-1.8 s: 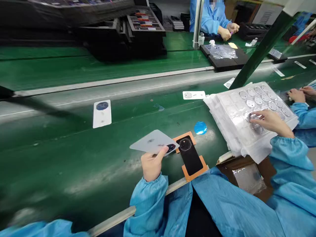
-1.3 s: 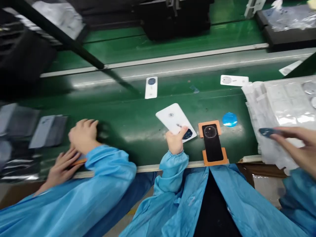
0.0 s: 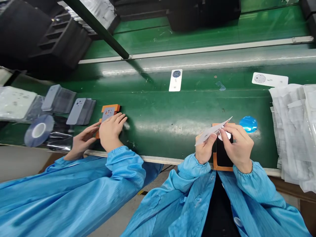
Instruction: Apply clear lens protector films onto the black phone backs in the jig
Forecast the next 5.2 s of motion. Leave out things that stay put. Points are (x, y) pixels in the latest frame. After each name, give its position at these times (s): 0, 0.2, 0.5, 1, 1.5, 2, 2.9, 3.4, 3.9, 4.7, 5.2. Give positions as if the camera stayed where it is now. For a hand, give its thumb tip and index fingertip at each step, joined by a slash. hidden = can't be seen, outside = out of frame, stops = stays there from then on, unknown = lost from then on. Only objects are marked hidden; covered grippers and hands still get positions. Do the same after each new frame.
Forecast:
white phone back cover: (214, 131) (214, 131) (213, 132) (221, 131) (200, 121) (229, 148) (228, 147) (226, 146) (253, 146) (259, 131) (261, 84)
white phone back cover: (175, 80) (175, 80) (175, 80) (175, 80) (175, 80) (175, 80) (175, 80) (175, 80) (175, 80) (175, 80) (205, 77)
left hand: (214, 134)/(219, 129) (215, 135)/(220, 129) (214, 134)/(219, 129) (220, 140)/(224, 129) (199, 123)/(200, 117) (221, 148)/(230, 142) (219, 144)/(223, 140) (217, 153)/(223, 146) (226, 146)/(224, 133) (236, 130)/(232, 130) (214, 87)/(205, 73)
right hand: (223, 130)/(220, 130) (224, 130)/(221, 130) (224, 130)/(222, 131) (226, 129)/(223, 131) (255, 125)/(260, 133) (235, 146)/(226, 138) (233, 145)/(225, 133) (235, 152)/(227, 137) (253, 147)/(251, 142) (242, 133)/(243, 121) (236, 128)/(233, 127)

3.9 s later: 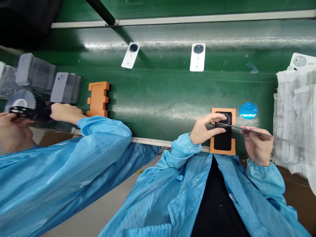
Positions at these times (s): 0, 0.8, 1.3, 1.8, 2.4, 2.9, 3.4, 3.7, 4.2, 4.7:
white phone back cover: (252, 132) (261, 117) (279, 61) stops
white phone back cover: (197, 57) (197, 57) (207, 54) (224, 43) (190, 93) (187, 106) (196, 107) (196, 108) (202, 111) (216, 116)
round camera lens cover: hidden hidden outside outside (277, 140) (222, 119) stops
left hand: (225, 130)/(223, 118) (237, 114)/(232, 115) (217, 68)/(207, 51) (227, 45)/(213, 41) (182, 86)/(186, 83) (183, 101)/(186, 98) (204, 112)/(199, 104) (204, 113)/(201, 108) (205, 106)/(209, 108) (217, 118)/(221, 118)
right hand: (250, 133)/(249, 128) (241, 118)/(244, 106) (237, 112)/(234, 112) outside (278, 141)/(276, 133) (225, 128)/(219, 125) (223, 127)/(220, 125) (224, 126)/(221, 126) (223, 125)/(220, 124) (226, 116)/(223, 117)

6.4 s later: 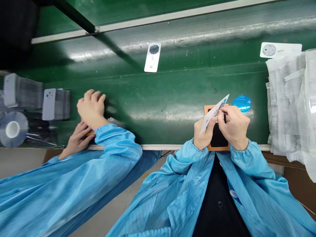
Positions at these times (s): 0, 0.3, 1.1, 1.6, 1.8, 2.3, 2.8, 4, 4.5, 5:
white phone back cover: (214, 114) (215, 113) (220, 127) (221, 126) (219, 129) (219, 128) (236, 124) (254, 33) stops
white phone back cover: (153, 57) (153, 57) (153, 57) (153, 57) (153, 57) (153, 57) (153, 57) hidden (170, 52) (183, 102)
round camera lens cover: hidden hidden hidden hidden hidden hidden hidden outside outside (254, 125)
left hand: (215, 119)/(217, 111) (213, 117)/(215, 111) (212, 128)/(222, 121) (212, 126)/(218, 120) (212, 125)/(219, 122) (210, 133)/(219, 125) (216, 128)/(212, 111) unknown
right hand: (222, 111)/(219, 112) (224, 111)/(221, 113) (232, 126)/(224, 117) (230, 125)/(218, 117) (225, 125)/(215, 115) (227, 132)/(218, 118) (241, 129)/(235, 125) outside outside (242, 127)/(238, 123)

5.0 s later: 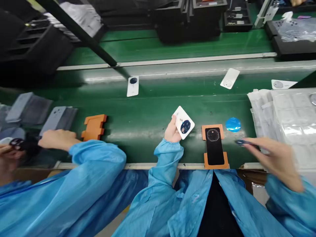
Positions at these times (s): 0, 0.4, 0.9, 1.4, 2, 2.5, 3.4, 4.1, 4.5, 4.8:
white phone back cover: (183, 122) (172, 123) (186, 126) (191, 131) (202, 134) (208, 135) (217, 148) (216, 147) stops
round camera lens cover: (242, 142) (212, 135) (211, 135) (211, 136) (211, 136) (211, 136) hidden hidden hidden hidden
left hand: (175, 115)/(184, 113) (168, 122)/(171, 115) (198, 132)/(194, 128) (205, 131)/(200, 136) (205, 136)/(209, 129) (211, 141)/(214, 128) (209, 147)/(216, 140) (208, 143)/(212, 136) (207, 147)/(213, 138) (208, 156)/(213, 142)
right hand: (234, 145)/(231, 141) (213, 142)/(209, 139) (216, 137)/(214, 134) (209, 141)/(208, 138) (212, 132)/(209, 133) (212, 131)/(211, 133) (225, 145)/(216, 137) (221, 143)/(213, 134) (222, 147)/(213, 135) (223, 152)/(214, 138)

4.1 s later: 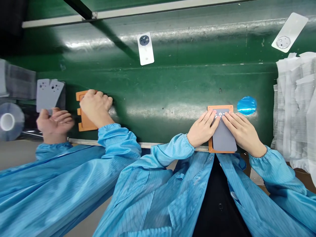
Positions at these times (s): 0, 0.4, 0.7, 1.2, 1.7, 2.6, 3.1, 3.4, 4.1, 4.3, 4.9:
white phone back cover: (223, 131) (222, 131) (221, 130) (253, 124) (266, 90) (272, 32) stops
white phone back cover: (145, 49) (145, 49) (145, 49) (145, 49) (145, 49) (174, 32) (198, 17) (187, 92) (175, 106) (171, 110) (171, 109)
round camera lens cover: hidden hidden hidden hidden hidden outside outside outside outside (247, 124) (221, 117)
left hand: (214, 125)/(219, 118) (213, 130)/(220, 120) (213, 138)/(220, 125) (221, 129)/(219, 115) (234, 105)/(224, 102) unknown
right hand: (229, 127)/(221, 117) (229, 131)/(221, 118) (230, 136)/(221, 121) (251, 129)/(244, 121) (234, 96)/(240, 91) outside outside outside outside (251, 130)/(247, 125) (223, 126)/(216, 121)

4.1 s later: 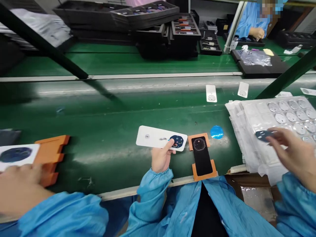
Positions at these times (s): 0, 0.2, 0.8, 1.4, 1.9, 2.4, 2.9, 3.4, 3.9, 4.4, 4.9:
white phone back cover: (161, 138) (159, 142) (158, 142) (173, 143) (188, 144) (195, 141) (184, 139) (197, 144) (188, 138) (202, 155) (203, 155)
round camera lens cover: (264, 136) (217, 145) (199, 144) (197, 145) (199, 145) (199, 145) (199, 145) (199, 145) (199, 145) hidden hidden
round blue backing film: hidden hidden hidden hidden hidden hidden (194, 133) (199, 135) (204, 136) (216, 132) (216, 132)
left hand: (175, 140)/(169, 137) (170, 140)/(167, 139) (170, 140)/(171, 142) (185, 141)/(183, 143) (188, 147)/(196, 142) (196, 150)/(199, 139) (182, 143)/(185, 137) (199, 153)/(198, 137) (183, 141)/(187, 137) (196, 162)/(202, 149) (197, 160)/(201, 151)
right hand: (268, 138)/(267, 132) (221, 148)/(217, 145) (203, 152)/(196, 148) (201, 150)/(198, 148) (198, 142)/(196, 143) (201, 140)/(199, 141) (207, 136)/(205, 136) (202, 139)/(199, 141) (210, 136)/(210, 138) (216, 146)/(212, 142) (212, 154)/(204, 151)

